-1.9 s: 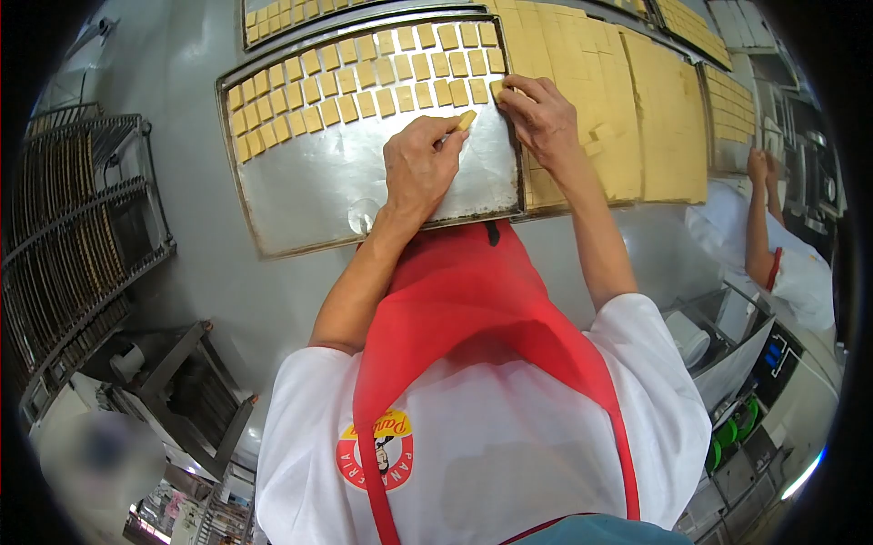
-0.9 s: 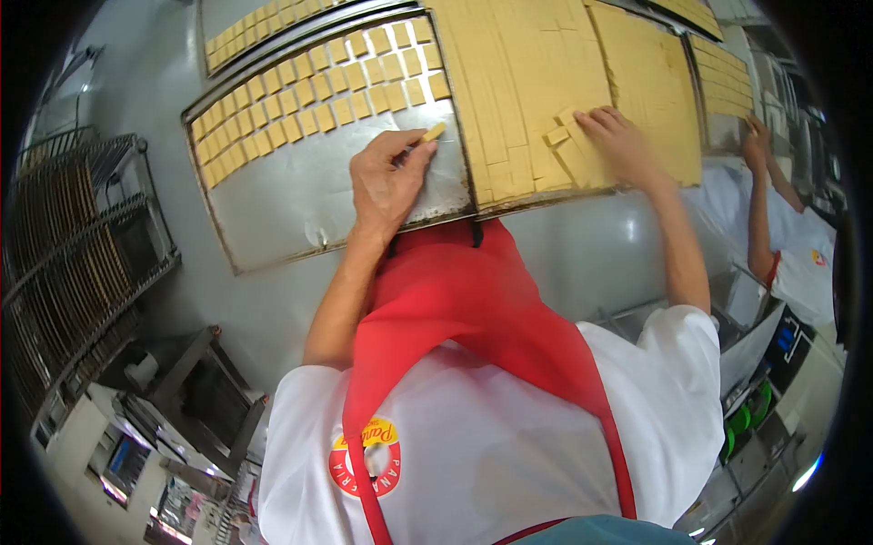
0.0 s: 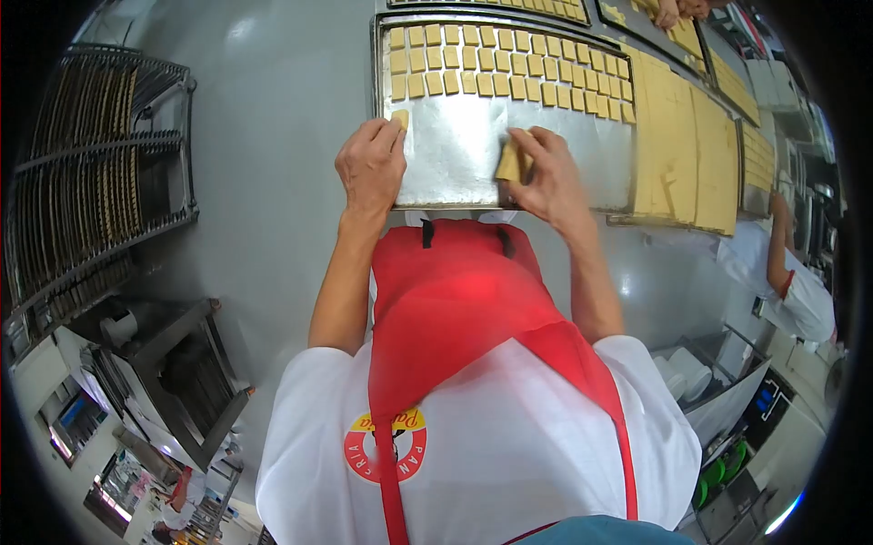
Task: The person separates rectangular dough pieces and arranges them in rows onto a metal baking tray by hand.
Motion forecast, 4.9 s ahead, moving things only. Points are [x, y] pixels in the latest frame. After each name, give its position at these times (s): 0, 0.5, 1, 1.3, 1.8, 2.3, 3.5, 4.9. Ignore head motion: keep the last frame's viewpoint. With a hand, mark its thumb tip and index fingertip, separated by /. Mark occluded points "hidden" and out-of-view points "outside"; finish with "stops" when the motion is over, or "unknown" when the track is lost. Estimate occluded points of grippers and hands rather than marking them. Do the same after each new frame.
small rectangular dough piece: hidden [486, 148] [486, 148] [486, 148] [486, 148] [486, 148] hidden [433, 116]
small rectangular dough piece: [513, 149] [491, 136] [491, 136] [491, 136] [491, 136] [491, 136] [485, 154] [458, 121]
small rectangular dough piece: [507, 173] [476, 169] [476, 169] [476, 169] [476, 169] [476, 169] [449, 172] [441, 167]
small rectangular dough piece: [510, 163] [480, 159] [480, 159] [480, 159] [480, 159] [480, 159] [462, 159] [463, 158]
left hand: [397, 133]/[397, 124] [412, 128]/[407, 117] [607, 130]/[604, 118] [604, 121]/[604, 115] [592, 114]/[592, 108] [583, 116]/[583, 116] [452, 182]/[447, 150] [436, 117]/[435, 102]
right hand: [510, 181]/[516, 133] [542, 155]/[548, 127] [637, 127]/[638, 115] [630, 123]/[634, 116] [630, 124]/[633, 117] [628, 126]/[630, 117] [488, 171]/[473, 119] [462, 124]/[458, 110]

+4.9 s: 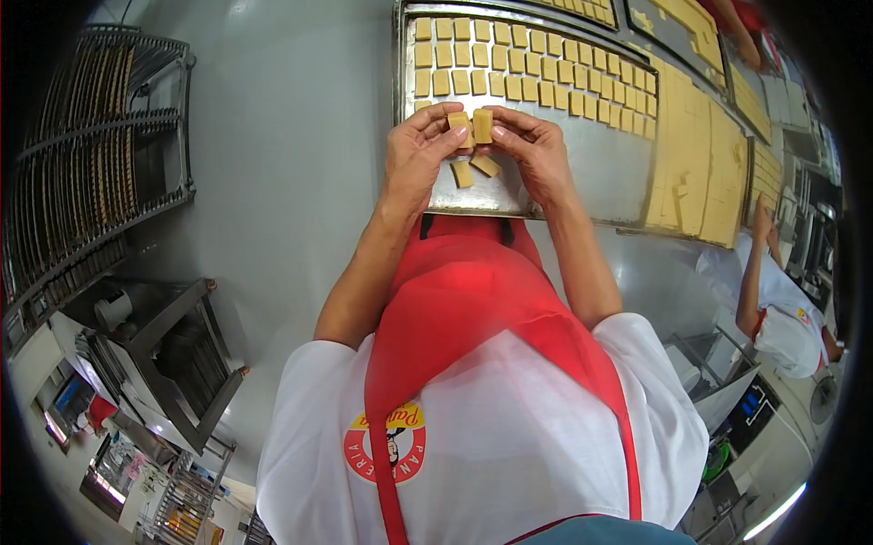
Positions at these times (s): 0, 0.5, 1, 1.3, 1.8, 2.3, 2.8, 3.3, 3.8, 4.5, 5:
small rectangular dough piece: [458, 121] [460, 129] [443, 111] stops
small rectangular dough piece: [483, 127] [478, 131] [468, 115] [462, 111] stops
small rectangular dough piece: [465, 140] [430, 140] [446, 140] [456, 140] [473, 140] [487, 123] [479, 113] stops
small rectangular dough piece: hidden hidden hidden hidden [484, 133] [497, 123] [498, 114] stops
small rectangular dough piece: [462, 173] [462, 173] [462, 173] [462, 173] [462, 173] [462, 173] [462, 173] [462, 173] [462, 173] [530, 122] [516, 116]
small rectangular dough piece: [486, 165] [486, 165] [486, 165] [486, 165] [486, 165] [486, 165] [486, 165] [486, 165] [501, 156] [556, 128] [538, 121]
left hand: [463, 125]/[462, 107] [464, 133]/[459, 129] [436, 136]/[441, 131] [437, 132]/[440, 128] [498, 148]/[489, 106] [498, 143]/[478, 131] [478, 132]/[480, 129] [478, 133]/[479, 121] [463, 138]/[457, 134] [532, 140]/[528, 133] [512, 136]/[522, 131]
right hand: [488, 132]/[484, 115] [475, 143]/[474, 115] [476, 129]/[471, 112] [465, 124]/[465, 108] [492, 131]/[486, 135] [506, 129]/[502, 125] [501, 132]/[505, 123] [504, 144]/[511, 126] [508, 168]/[504, 145] [547, 145]/[555, 122] [539, 135]/[543, 117]

